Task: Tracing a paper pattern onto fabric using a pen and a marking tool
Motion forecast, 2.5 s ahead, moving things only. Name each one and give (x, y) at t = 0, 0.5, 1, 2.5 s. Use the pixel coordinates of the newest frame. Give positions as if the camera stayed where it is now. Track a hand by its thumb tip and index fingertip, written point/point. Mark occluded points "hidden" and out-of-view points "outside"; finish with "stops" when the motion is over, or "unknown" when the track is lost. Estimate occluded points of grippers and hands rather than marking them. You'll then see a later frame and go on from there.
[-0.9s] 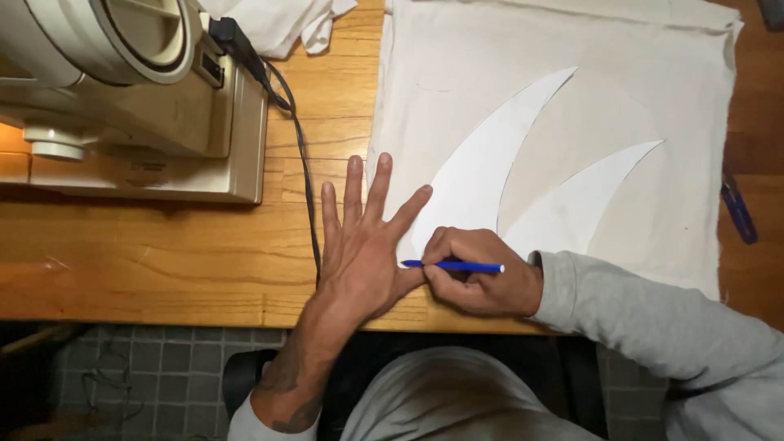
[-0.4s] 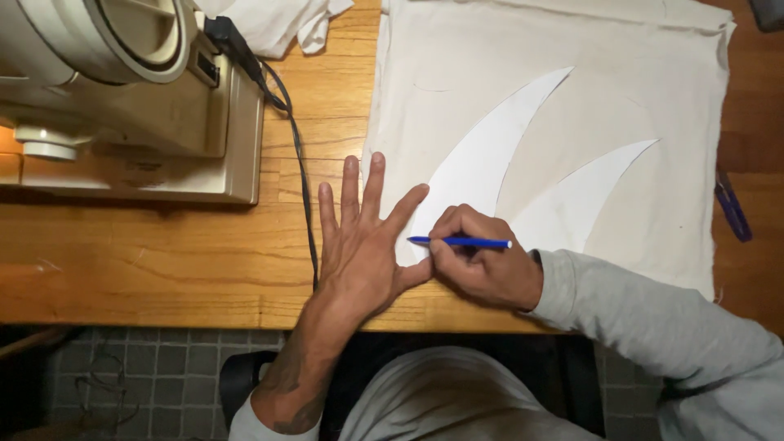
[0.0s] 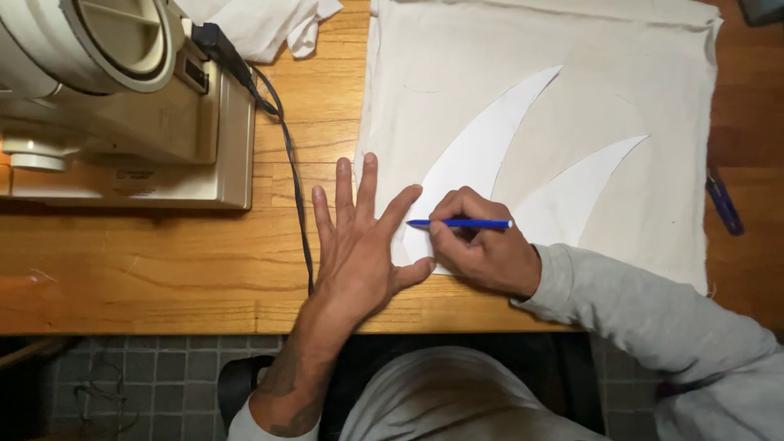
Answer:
blue pen with white end: (459, 223) (468, 204) (477, 184) (522, 133)
left hand: (430, 266)/(418, 189) (432, 264)/(424, 225) (434, 260)/(430, 219) (481, 234)/(479, 211)
right hand: (435, 223)/(439, 223) (443, 202)/(446, 203) (452, 183)/(455, 184) (497, 129)/(494, 126)

